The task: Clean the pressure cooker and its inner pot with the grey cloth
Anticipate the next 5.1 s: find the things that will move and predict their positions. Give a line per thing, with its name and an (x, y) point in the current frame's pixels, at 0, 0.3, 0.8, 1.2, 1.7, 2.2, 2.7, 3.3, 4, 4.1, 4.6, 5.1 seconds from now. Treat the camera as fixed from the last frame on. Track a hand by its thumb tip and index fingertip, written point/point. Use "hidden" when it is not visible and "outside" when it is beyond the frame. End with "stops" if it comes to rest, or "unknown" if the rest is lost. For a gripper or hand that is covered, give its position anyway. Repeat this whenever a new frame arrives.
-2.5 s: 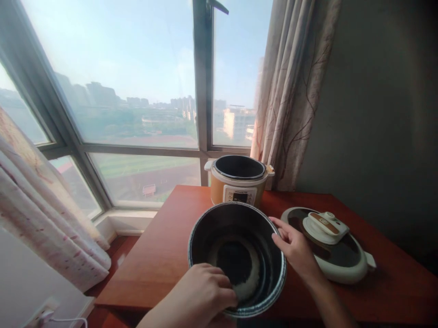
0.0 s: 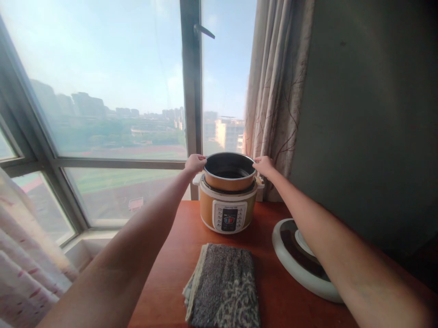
gold inner pot with dark lining: (230, 173) (231, 177) (230, 181) (230, 184) (229, 186) (228, 187) (228, 187) (228, 187) hidden hidden hidden hidden
gold and white pressure cooker body: (229, 205) (229, 205) (229, 205) (230, 212) (230, 217) (231, 216) (231, 216) (229, 217) (224, 219) stops
white and brown cooker lid: (304, 257) (304, 257) (304, 257) (304, 257) (304, 257) (304, 257) (317, 256) (315, 211) (224, 184) (224, 186) stops
left hand: (209, 163)/(207, 161) (208, 168)/(208, 167) (207, 176)/(207, 174) (204, 179)/(205, 178) (202, 183)/(202, 182) (200, 179)/(201, 183) (192, 184)/(195, 180) stops
right hand: (254, 166)/(253, 163) (254, 173)/(252, 169) (255, 180)/(252, 177) (254, 182)/(251, 177) (255, 183)/(251, 181) (284, 194)/(284, 193) (301, 231)/(303, 227) (310, 182)/(310, 180) (217, 161)/(229, 161) (216, 164)/(228, 163) stops

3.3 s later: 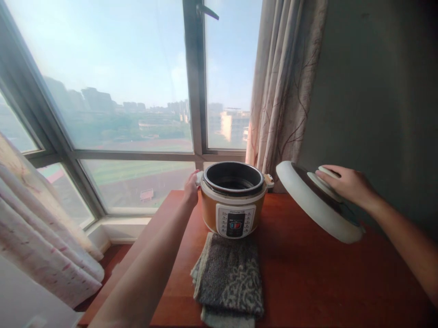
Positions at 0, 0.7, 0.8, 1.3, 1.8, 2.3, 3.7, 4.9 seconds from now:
white and brown cooker lid: (320, 199) (229, 173) (229, 175) (231, 177) (230, 177) (231, 175) (232, 179) (236, 176)
left hand: (197, 175)/(200, 170) (196, 175)/(200, 171) (196, 175)/(200, 171) (196, 175)/(199, 171) (196, 175)/(199, 171) (196, 175)/(199, 170) (197, 175)/(199, 171) (198, 177)/(201, 181)
right hand: (317, 173)/(317, 170) (222, 152)/(234, 152) (221, 154)/(232, 154) (222, 157)/(231, 156) (222, 157)/(229, 155) (222, 153)/(229, 154) (222, 157)/(227, 158) (275, 184)/(273, 184)

